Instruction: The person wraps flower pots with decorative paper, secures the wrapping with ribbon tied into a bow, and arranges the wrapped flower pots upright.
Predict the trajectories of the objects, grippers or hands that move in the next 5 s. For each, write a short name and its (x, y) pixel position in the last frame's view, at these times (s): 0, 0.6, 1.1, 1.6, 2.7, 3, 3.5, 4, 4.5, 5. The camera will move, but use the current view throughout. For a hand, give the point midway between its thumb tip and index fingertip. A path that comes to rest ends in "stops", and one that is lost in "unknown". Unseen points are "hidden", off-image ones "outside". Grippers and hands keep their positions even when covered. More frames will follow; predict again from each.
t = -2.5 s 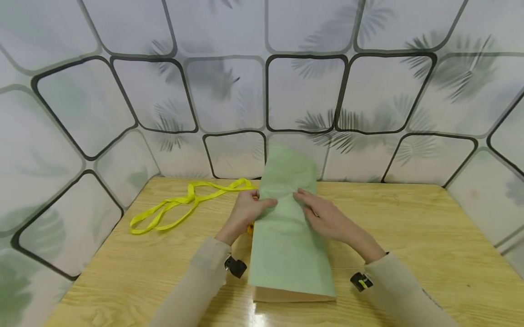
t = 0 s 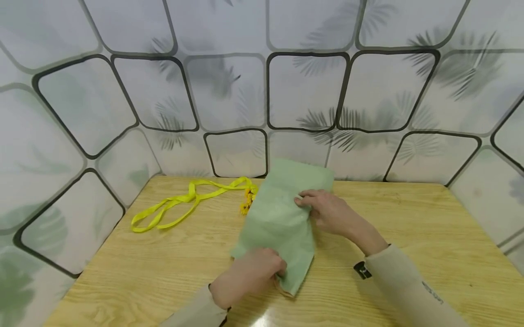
light green wrapping paper: (282, 221) (285, 208) (291, 204) (294, 200) (294, 202) (294, 199) (292, 197) (294, 202) stops
flower pot with yellow flowers: (248, 200) (271, 172) hidden hidden (302, 170) stops
left hand: (277, 279) (243, 243) (235, 219) (272, 213) (234, 215) (238, 211) (246, 212) unknown
right hand: (303, 203) (299, 210) (299, 209) (299, 212) (299, 211) (297, 212) (285, 207) stops

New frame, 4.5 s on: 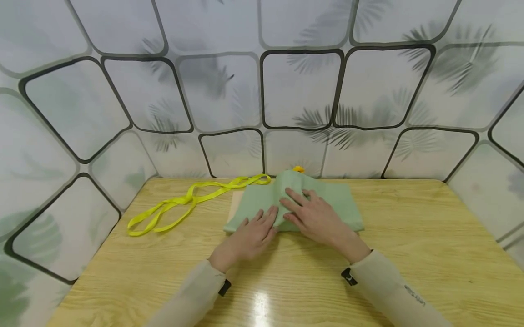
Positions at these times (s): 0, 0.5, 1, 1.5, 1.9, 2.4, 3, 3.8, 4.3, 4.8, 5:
light green wrapping paper: (293, 203) (293, 203) (297, 200) (296, 201) (298, 200) (297, 200) (299, 199) (296, 200) (302, 199) stops
left hand: (277, 216) (235, 218) (252, 199) (266, 214) (272, 212) (266, 199) (266, 196) (269, 197) (277, 199) (289, 205) (290, 205)
right hand: (283, 208) (282, 208) (282, 208) (283, 208) (282, 208) (280, 210) (281, 207) (295, 203) (297, 207) (300, 200) (302, 192)

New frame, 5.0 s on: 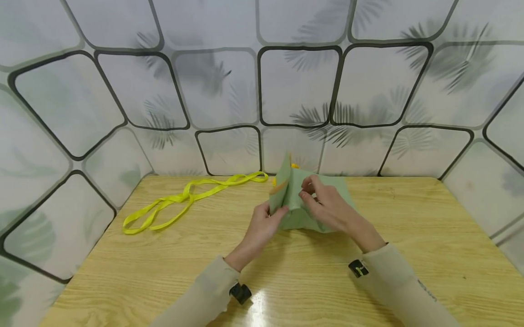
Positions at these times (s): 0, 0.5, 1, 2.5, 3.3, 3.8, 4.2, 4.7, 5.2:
light green wrapping paper: (300, 198) (301, 198) (301, 197) (300, 198) (295, 201) (294, 219) (295, 219) (297, 218) (304, 219)
flower pot with yellow flowers: (295, 166) hidden hidden (274, 183) (291, 167) (288, 179) (291, 179) (288, 179) (286, 179)
left hand: (288, 203) (291, 205) (293, 205) (292, 207) (291, 207) (287, 231) (287, 231) (294, 231) (294, 229)
right hand: (300, 190) (297, 180) (297, 186) (302, 203) (302, 212) (303, 234) (301, 230) (302, 230) (319, 215)

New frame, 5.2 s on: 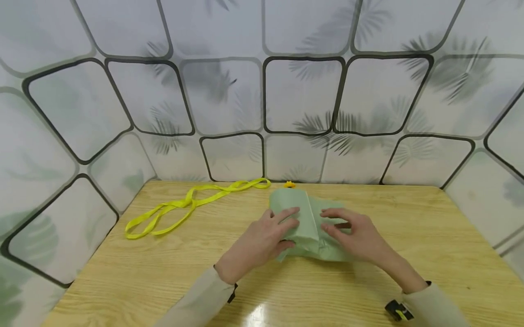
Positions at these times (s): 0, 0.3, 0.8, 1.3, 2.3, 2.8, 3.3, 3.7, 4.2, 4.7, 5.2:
light green wrapping paper: (307, 225) (314, 225) (316, 227) (316, 226) (305, 223) (303, 224) (301, 225) (300, 224) (297, 225) stops
left hand: (296, 235) (298, 235) (305, 234) (305, 234) (307, 233) (308, 233) (308, 231) (308, 232) (308, 231) (305, 228) (298, 209)
right hand: (321, 221) (347, 214) (346, 224) (345, 220) (321, 207) (310, 210) (311, 213) (308, 214) (308, 215) (305, 217) (299, 219)

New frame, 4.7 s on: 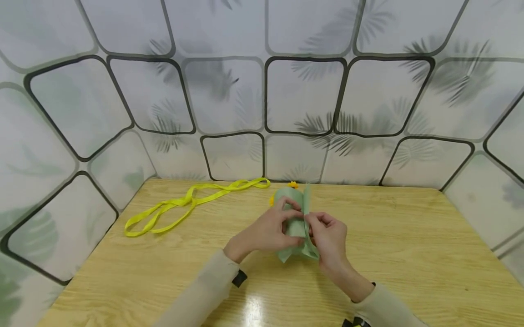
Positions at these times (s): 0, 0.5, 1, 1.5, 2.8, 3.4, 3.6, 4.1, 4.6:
left hand: (305, 228) (298, 209) (292, 211) (294, 211) (291, 210) (290, 231) (290, 236) stops
right hand: (305, 217) (299, 219) (311, 219) (315, 237) (297, 238) (300, 238) (300, 237) (302, 238) (304, 240)

